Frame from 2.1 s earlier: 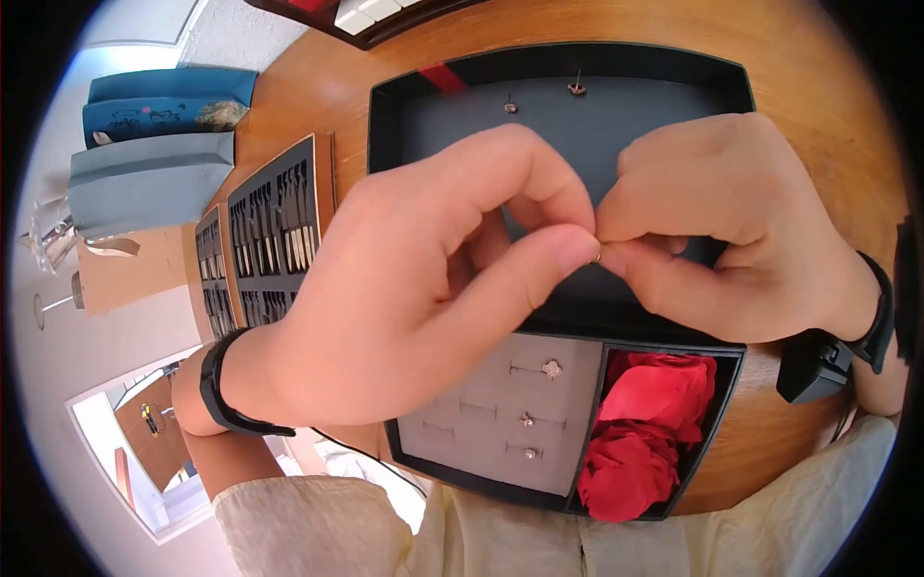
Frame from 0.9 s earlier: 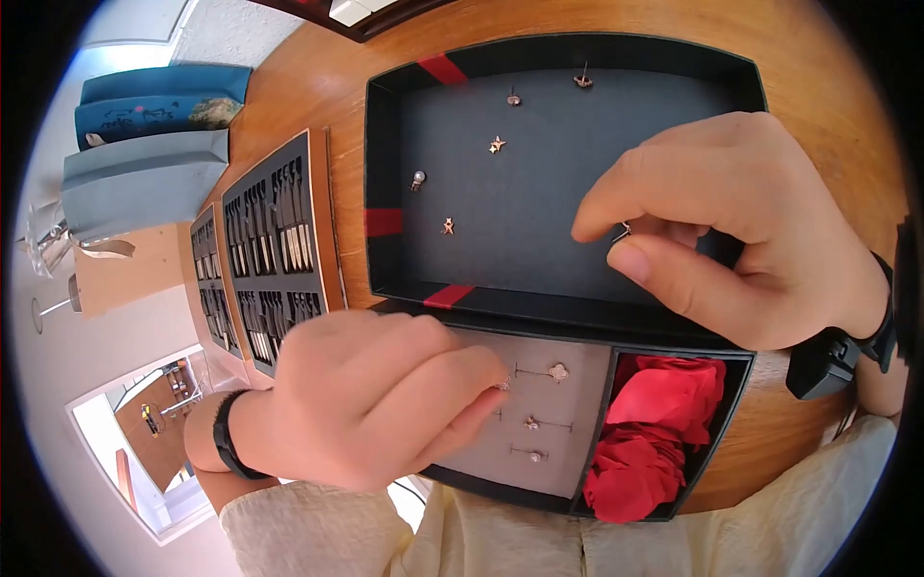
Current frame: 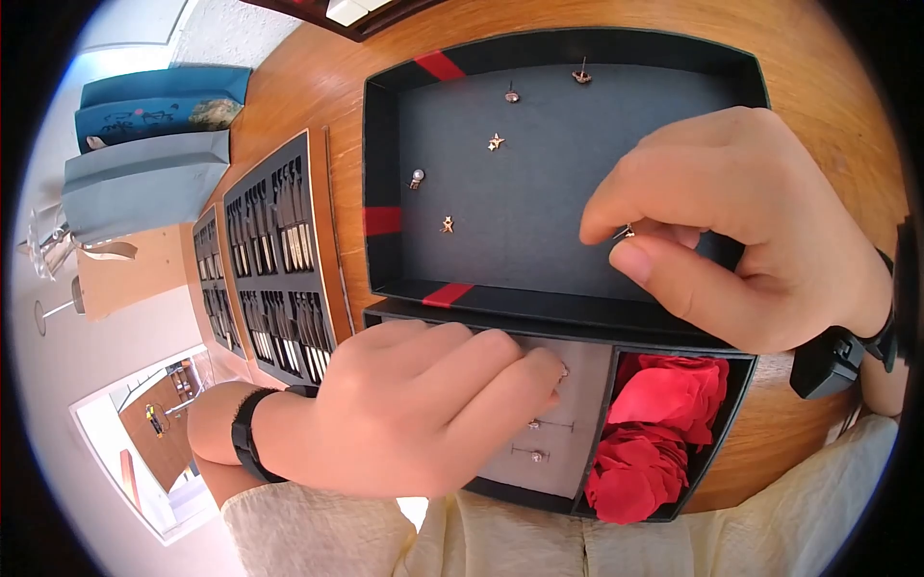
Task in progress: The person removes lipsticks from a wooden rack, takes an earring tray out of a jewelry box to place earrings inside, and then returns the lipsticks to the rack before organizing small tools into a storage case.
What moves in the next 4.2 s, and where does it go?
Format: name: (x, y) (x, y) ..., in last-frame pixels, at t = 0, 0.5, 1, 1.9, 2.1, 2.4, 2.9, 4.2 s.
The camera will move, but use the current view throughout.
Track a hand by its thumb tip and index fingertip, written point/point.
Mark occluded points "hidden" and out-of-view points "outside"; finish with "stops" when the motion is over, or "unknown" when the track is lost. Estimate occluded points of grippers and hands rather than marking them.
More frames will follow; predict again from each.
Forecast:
pearl drop earring: (627, 232) (627, 232) (627, 232) (627, 232) (627, 232) (633, 228) (643, 220) (556, 296)
left hand: (512, 396)/(530, 370) (506, 407)/(546, 375) (536, 395)/(541, 371) (615, 225)/(629, 189) (590, 213)/(620, 183) (539, 211)/(594, 189) (528, 228)/(647, 214) (467, 337)/(487, 323)
right hand: (636, 247)/(606, 234) (637, 249)/(609, 237) (631, 261)/(600, 247) (687, 103)/(697, 173) (689, 111)/(697, 175) (675, 218)/(686, 221) (658, 232)/(662, 220) (676, 222)/(671, 199)

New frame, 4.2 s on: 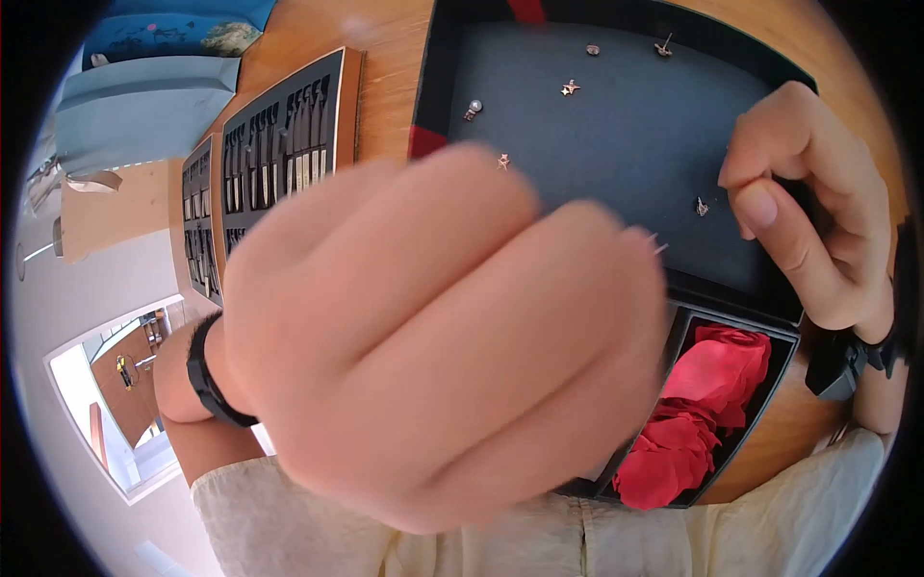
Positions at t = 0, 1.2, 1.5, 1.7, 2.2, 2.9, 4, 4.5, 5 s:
pearl drop earring: (657, 247) (517, 369) (495, 385) stops
gold star stud earring: (570, 88) (570, 88) (570, 88) (570, 88) (544, 89) (503, 92) hidden hidden (578, 132)
small flower stud earring: (700, 208) (700, 208) (700, 208) (700, 208) (700, 208) (700, 208) (757, 141) (703, 262) (623, 371)
left hand: (543, 285)/(611, 258) (455, 392)/(475, 377) (397, 322)/(416, 304) (352, 149)/(372, 115) (521, 87)/(557, 58) (460, 72)/(481, 64) (654, 120)/(725, 85) (651, 174)/(722, 151) (590, 361)/(634, 351)
right hand: (757, 200)/(749, 180) (756, 195)/(754, 179) (755, 195)/(753, 184) (757, 197)/(754, 183) (777, 175)/(760, 154) (755, 220)/(755, 194) (847, 116)/(812, 145) (755, 155)/(733, 181) (822, 180)/(804, 197)

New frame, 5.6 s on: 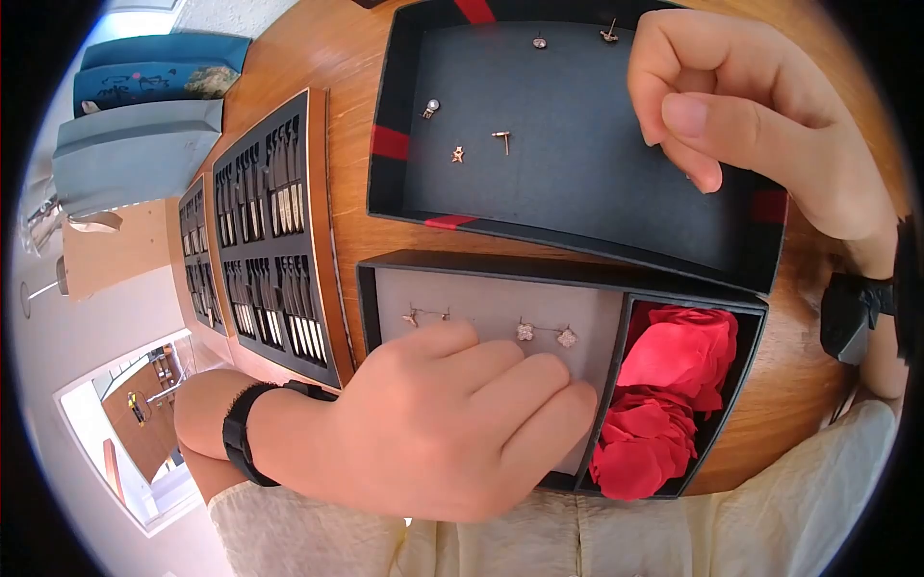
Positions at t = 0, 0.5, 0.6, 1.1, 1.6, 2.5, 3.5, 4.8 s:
gold star stud earring: (502, 138) (502, 138) (502, 138) (502, 138) (502, 138) (502, 138) (637, 189) hidden
left hand: (539, 407)/(556, 392) (538, 405)/(560, 381) (530, 409)/(554, 383) (514, 419)/(549, 394) (494, 415)/(520, 386) (439, 226)/(453, 201) (568, 197)/(653, 164) (500, 436)/(514, 438)
right hand: (806, 160)/(795, 173) (768, 139)/(759, 158) (774, 142)/(764, 157) (728, 118)/(727, 139) (667, 121)/(678, 150) (658, 106)/(676, 140) (665, 220)/(658, 200) (576, 422)/(553, 408)

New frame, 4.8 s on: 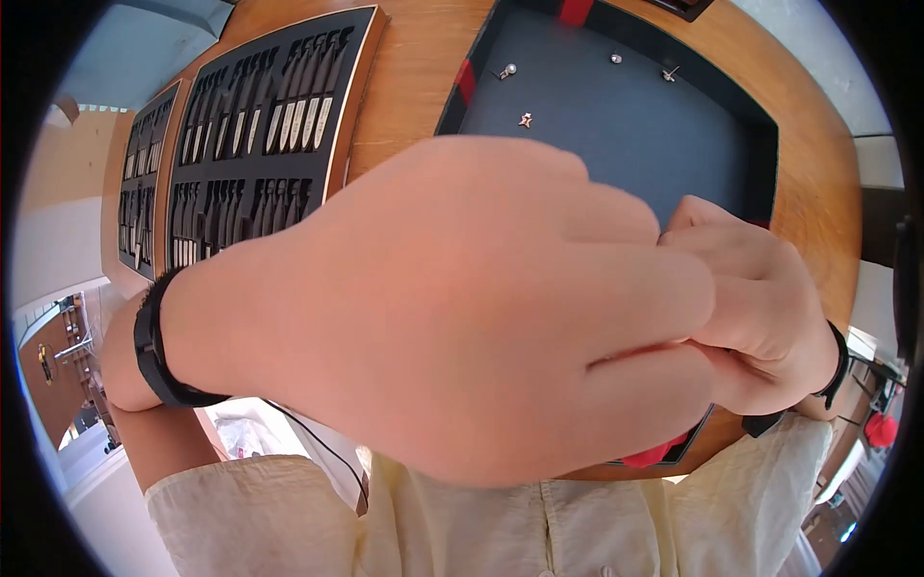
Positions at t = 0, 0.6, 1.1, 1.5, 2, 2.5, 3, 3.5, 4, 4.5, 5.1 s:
gold star stud earring: (525, 120) (525, 120) (525, 120) (525, 120) (525, 120) (525, 120) (525, 120) (573, 167) (631, 238) (622, 235) hidden
left hand: (584, 370)/(631, 354) (396, 314)/(404, 296) (400, 332)/(419, 306) (411, 323)/(418, 307) (418, 331)/(427, 312) (400, 322)/(417, 307) (491, 104)/(506, 79) (518, 118)/(518, 112) (690, 206)/(649, 225) (627, 217)/(612, 216) (579, 195)/(657, 185)
right hand: (647, 354)/(630, 341) (685, 257)/(662, 287) (676, 273)/(662, 284) (670, 289)/(654, 296) (673, 289)/(657, 296) (673, 282)/(653, 289) (666, 275)/(650, 285) (659, 263)/(642, 276) (659, 250)/(660, 211) (650, 237)/(656, 221) (680, 239)/(680, 245)

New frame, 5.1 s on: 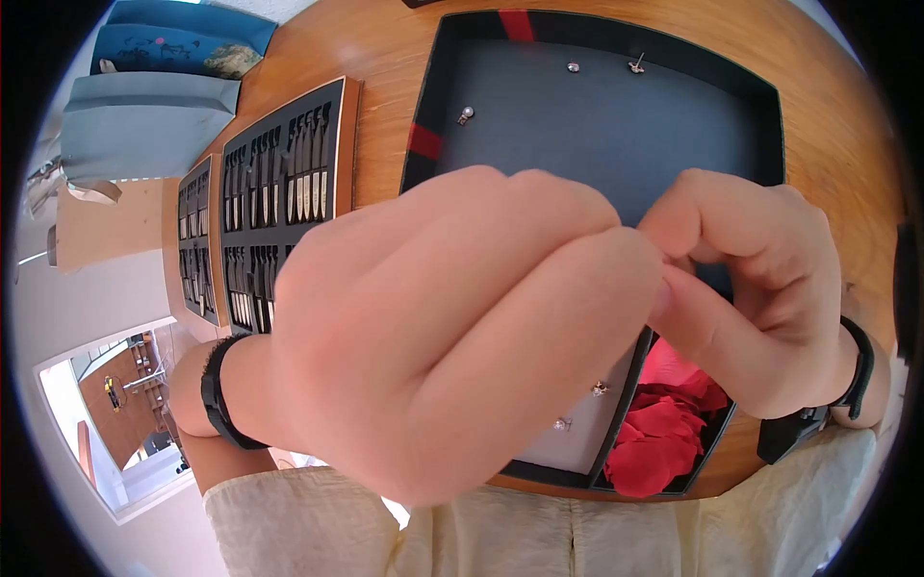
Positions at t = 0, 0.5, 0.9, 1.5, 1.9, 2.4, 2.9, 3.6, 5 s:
gold star stud earring: hidden hidden hidden (433, 367) (449, 368) (463, 360) stops
pearl drop earring: (466, 114) (466, 114) (466, 114) (466, 114) (466, 114) (466, 114) (466, 114) hidden (570, 148)
left hand: (528, 262)/(597, 245) (548, 297)/(581, 254) (554, 290)/(602, 254) (415, 382)/(420, 351) (425, 383)/(437, 354) (434, 369)/(441, 356) (435, 109)/(457, 85) (469, 121)/(489, 96) (524, 170)/(528, 142)
right hand: (656, 285)/(657, 292) (649, 284)/(643, 294) (665, 263)/(643, 291) (635, 248)/(608, 287) (656, 248)/(630, 278) (668, 268)/(643, 291) (678, 310)/(653, 331) (662, 300)/(642, 313) (665, 309)/(661, 307)

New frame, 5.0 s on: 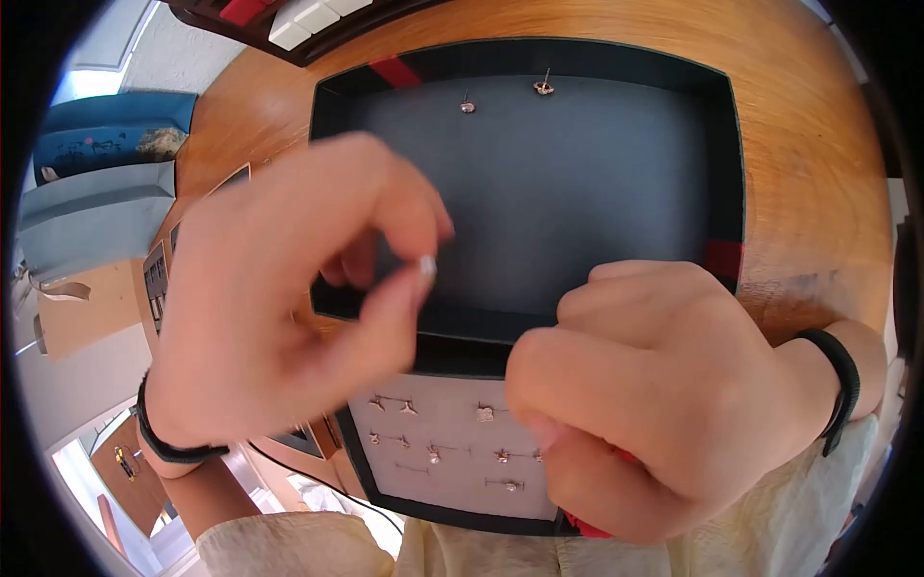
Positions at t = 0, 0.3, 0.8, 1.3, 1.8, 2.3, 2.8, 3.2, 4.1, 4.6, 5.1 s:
pearl drop earring: (427, 265) (494, 400) (508, 432) (521, 456) (498, 448) (511, 460) (515, 444) (508, 433) (512, 424) (530, 419) (507, 430)
pearl sunburst stud earring: (543, 88) (543, 88) (543, 88) (534, 124) (522, 174) (505, 241) (380, 379) hidden hidden hidden hidden
left hand: (397, 283)/(390, 256) (454, 408)/(468, 381) (483, 434)/(485, 409) (457, 79)/(551, 64) (484, 83)/(521, 75) (450, 296)/(463, 209) (368, 418)/(378, 369) (385, 460)/(389, 450) (370, 491)/(375, 474) (363, 488)/(378, 468) (386, 485)/(379, 472)
right hand: (579, 409)/(564, 423) (530, 437)/(528, 418) (535, 435)/(520, 420) (554, 451)/(570, 452) (534, 441)/(548, 446) (562, 439)/(553, 454) (575, 417)/(568, 423) (576, 424)/(565, 427) (579, 412)/(568, 406) (589, 396)/(586, 398) (575, 407)/(559, 409)

